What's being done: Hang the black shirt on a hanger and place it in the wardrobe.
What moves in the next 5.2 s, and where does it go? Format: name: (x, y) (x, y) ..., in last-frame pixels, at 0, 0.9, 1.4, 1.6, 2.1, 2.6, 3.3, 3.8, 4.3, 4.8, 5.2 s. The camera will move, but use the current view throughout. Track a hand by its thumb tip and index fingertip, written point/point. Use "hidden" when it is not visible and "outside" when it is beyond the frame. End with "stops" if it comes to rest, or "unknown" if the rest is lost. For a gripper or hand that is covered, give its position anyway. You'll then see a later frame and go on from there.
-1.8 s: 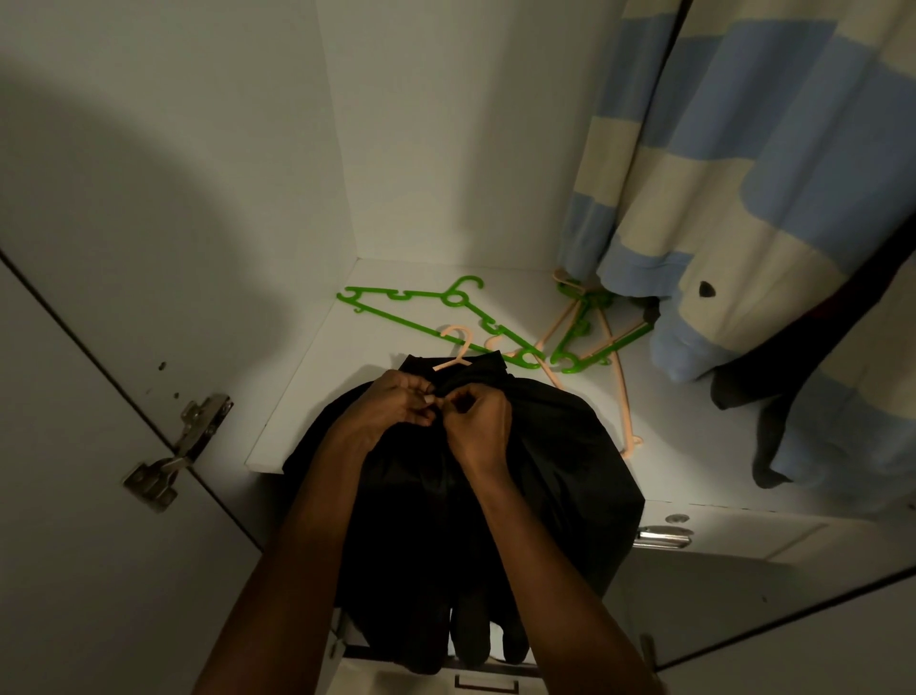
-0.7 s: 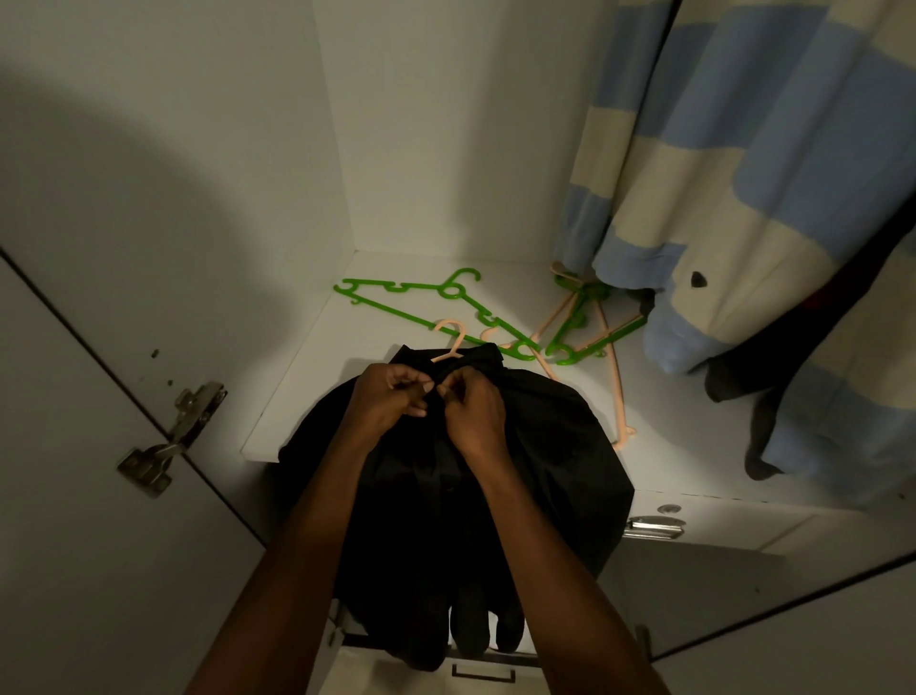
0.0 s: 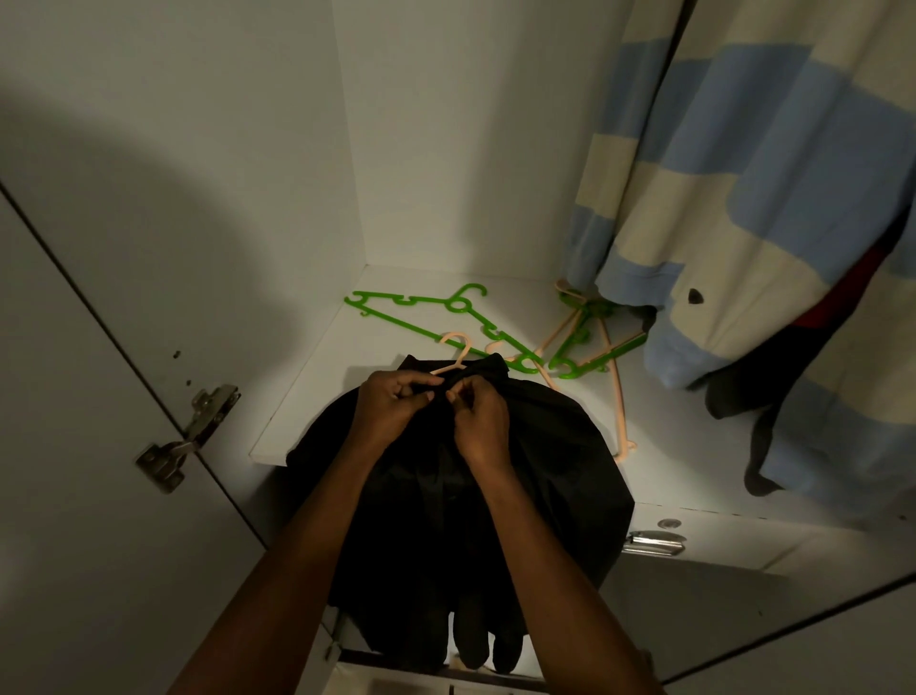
black button-up shirt: (452, 504) (453, 502) (451, 500) (451, 498) (453, 499) (461, 504) (459, 504) (446, 504) (469, 527) (527, 533) (549, 544)
peach plastic hanger: (458, 361) (458, 361) (458, 361) (458, 361) (458, 361) (461, 363) (456, 343) (450, 325) (469, 294) (561, 198) (580, 121)
left hand: (432, 394)/(442, 378) (432, 390)/(436, 394) (432, 398)/(440, 399) (433, 404)/(442, 401) (437, 400)/(440, 399) (443, 374)/(433, 364) (441, 370)/(433, 358) (447, 344)/(457, 331) (475, 321)/(502, 300) (569, 226)/(580, 206) (595, 183)/(616, 117)
right hand: (457, 400)/(451, 398) (459, 406)/(453, 392) (441, 407)/(448, 397) (438, 404)/(451, 404) (465, 395)/(467, 389) (510, 404)/(522, 389) (526, 394)/(521, 374) (517, 390)/(503, 356) (594, 390)/(591, 385) (684, 325)/(675, 347) (762, 306)/(726, 332)

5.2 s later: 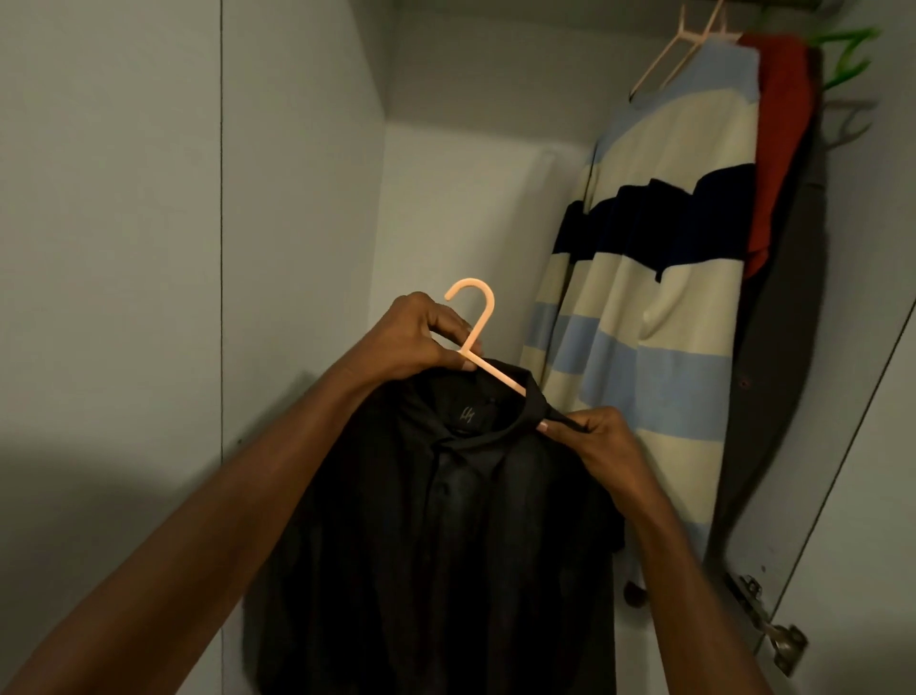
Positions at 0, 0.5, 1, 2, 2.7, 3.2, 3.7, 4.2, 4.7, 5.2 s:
black button-up shirt: (447, 542) (316, 543) (279, 543) (301, 411) (419, 267) (532, 229) (573, 197) (566, 192) (571, 194) (568, 216)
peach plastic hanger: (468, 347) (437, 331) (439, 336) (504, 236) (583, 121) (642, 48) outside (671, 2) (661, 7) (652, 19)
left hand: (471, 368)/(478, 348) (441, 353)/(447, 335) (423, 351)/(427, 338) (424, 271)/(425, 276) (457, 221)/(451, 245) (515, 153)/(518, 170) (560, 116)/(559, 135) (570, 112)/(569, 130) (578, 125)/(577, 139) (575, 142)/(568, 129)
right hand: (540, 423)/(543, 442) (508, 408)/(510, 430) (534, 407)/(543, 440) (638, 332)/(619, 347) (727, 159)/(709, 178) (764, 65)/(753, 92) outside/(773, 17) (750, 6)/(755, 26) outside/(740, 17) (713, 26)/(735, 43)

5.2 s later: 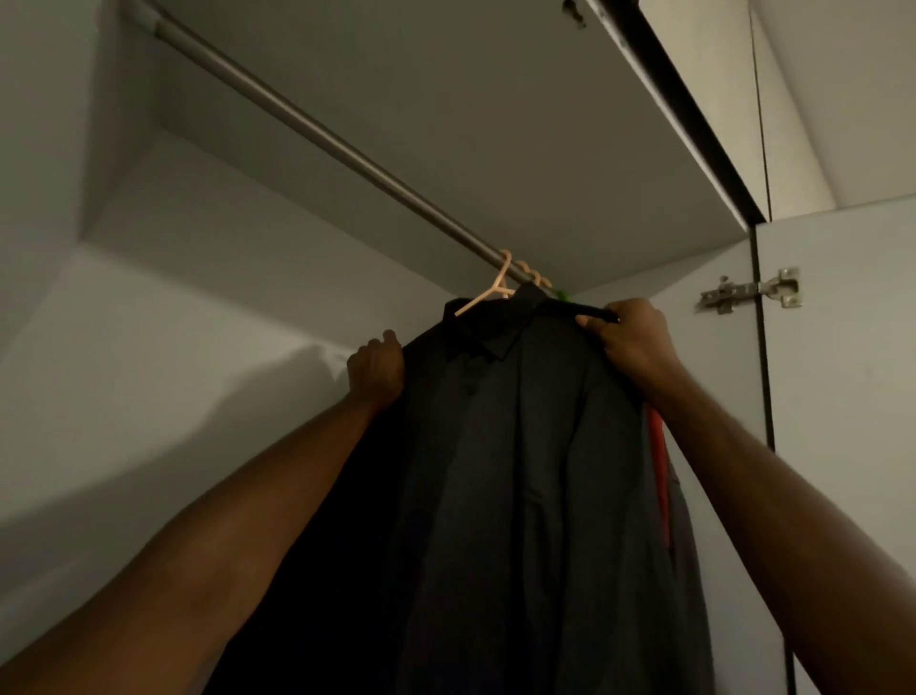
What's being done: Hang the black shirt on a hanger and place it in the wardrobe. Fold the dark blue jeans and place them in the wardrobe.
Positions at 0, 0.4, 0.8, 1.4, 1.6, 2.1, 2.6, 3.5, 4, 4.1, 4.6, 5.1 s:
black button-up shirt: (479, 502) (474, 564) (511, 640) outside outside outside outside outside hidden hidden hidden hidden
left hand: (394, 364)/(384, 348) (452, 377)/(421, 384) (450, 417)/(406, 415) (419, 603)/(381, 552) (413, 655)/(371, 588) outside outside unknown
right hand: (580, 318)/(593, 338) (571, 395)/(596, 372) (573, 447)/(610, 414) (588, 560)/(642, 506) (581, 602)/(609, 530) outside outside unknown

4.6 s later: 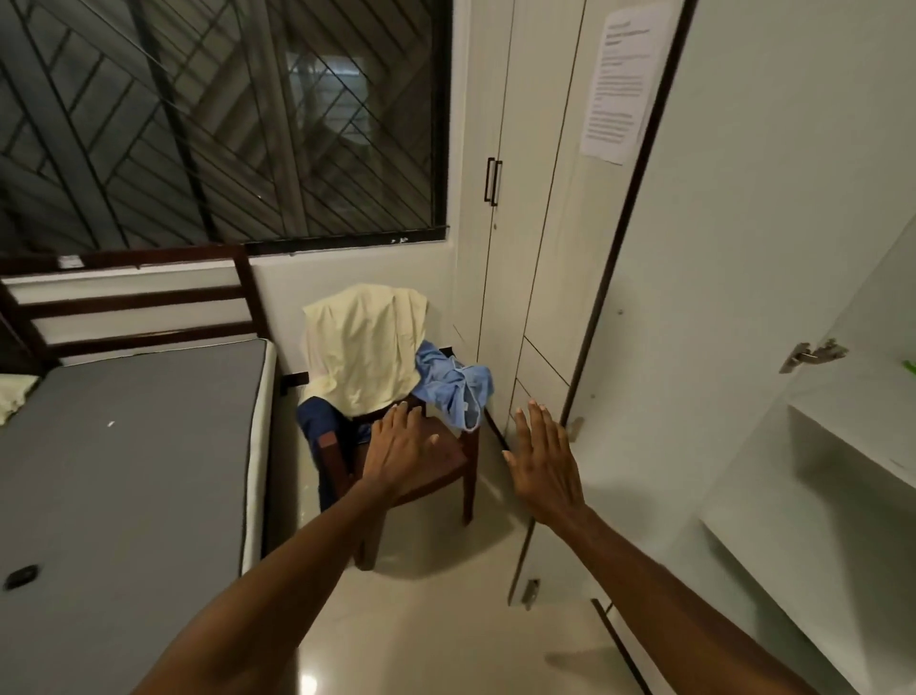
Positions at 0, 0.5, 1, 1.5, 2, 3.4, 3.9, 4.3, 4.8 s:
dark blue jeans: (323, 430) (323, 430) (323, 430) (323, 430) (323, 430) (328, 430) (332, 426) (325, 427) (340, 384)
left hand: (437, 433)/(417, 412) (342, 434)/(325, 423) (328, 437)/(314, 437) (332, 403)/(317, 410) (313, 396)/(300, 407) (319, 389)/(317, 398) (328, 380)/(329, 381) (323, 383)/(328, 383) (317, 334)/(320, 349)
right hand: (509, 452)/(523, 416) (407, 429)/(429, 402) (368, 421)/(386, 400) (361, 407)/(377, 390) (340, 400)/(357, 391) (337, 418)/(338, 414) (344, 387)/(341, 405) (347, 400)/(341, 397) (353, 352)/(345, 342)

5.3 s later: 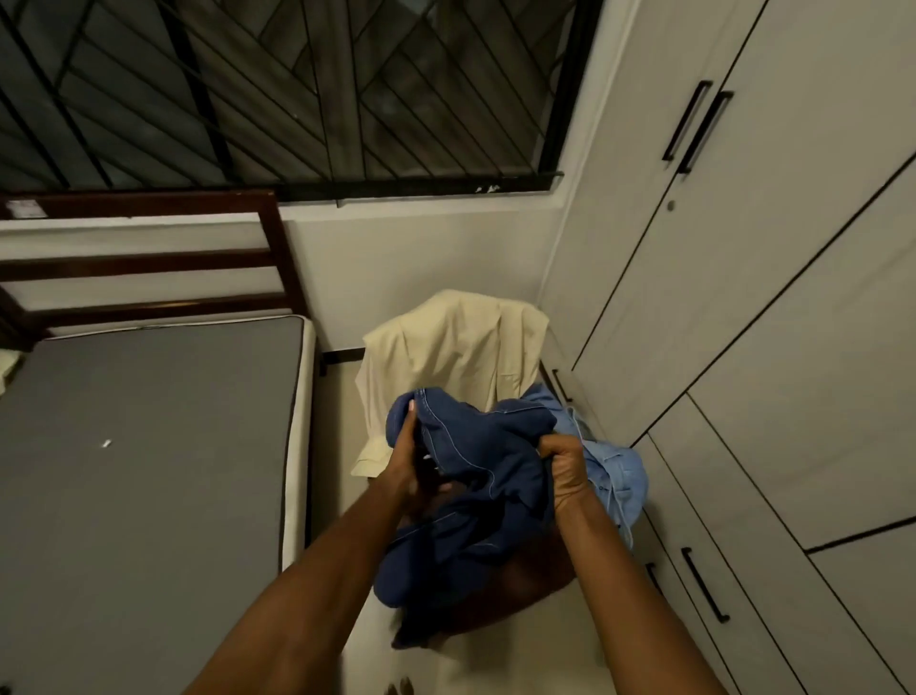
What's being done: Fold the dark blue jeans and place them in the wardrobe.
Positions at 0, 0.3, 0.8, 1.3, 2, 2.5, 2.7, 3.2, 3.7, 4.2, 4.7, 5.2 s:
dark blue jeans: (487, 493) (541, 486) (597, 558) (689, 694) outside outside outside hidden hidden hidden hidden hidden

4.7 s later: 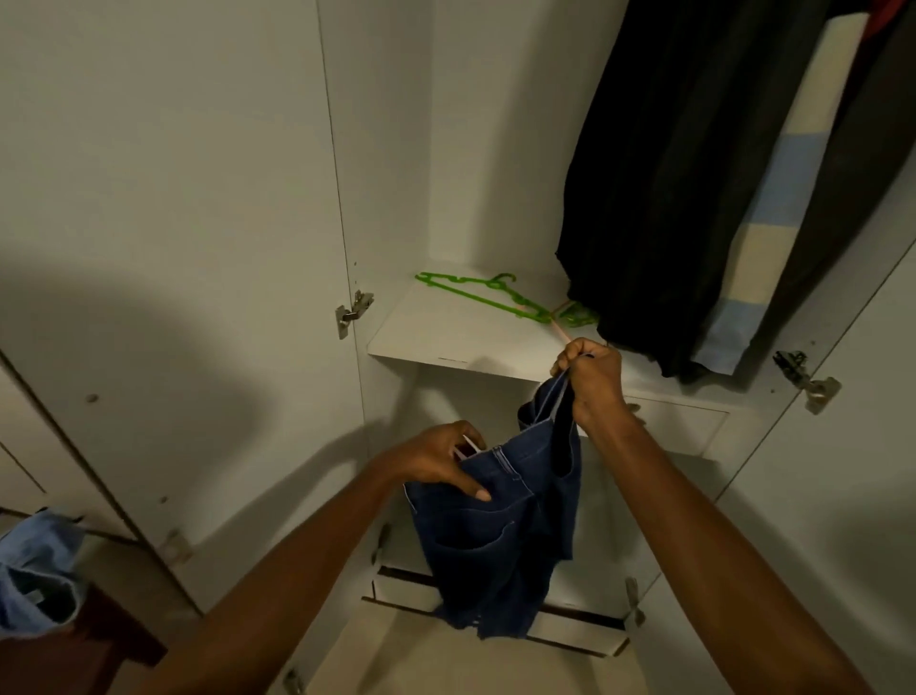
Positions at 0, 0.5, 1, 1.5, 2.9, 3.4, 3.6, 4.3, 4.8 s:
dark blue jeans: (501, 530) (549, 515) (540, 481) (498, 476) (532, 463) (552, 452) (539, 445) (540, 448) (607, 454)
left hand: (486, 501)/(480, 458) (568, 495)/(559, 483) (565, 408)/(543, 356) (535, 378)/(527, 364) (436, 400)/(432, 390) (443, 331)/(411, 330) (442, 316)/(410, 316) (447, 374)/(461, 361) (600, 407)/(590, 381)
right hand: (577, 381)/(567, 363) (595, 370)/(589, 347) (553, 376)/(552, 366) (581, 434)/(573, 406) (638, 368)/(639, 377) (688, 307)/(683, 324) (682, 308)/(680, 340) (633, 292)/(640, 293) (629, 274)/(654, 283)

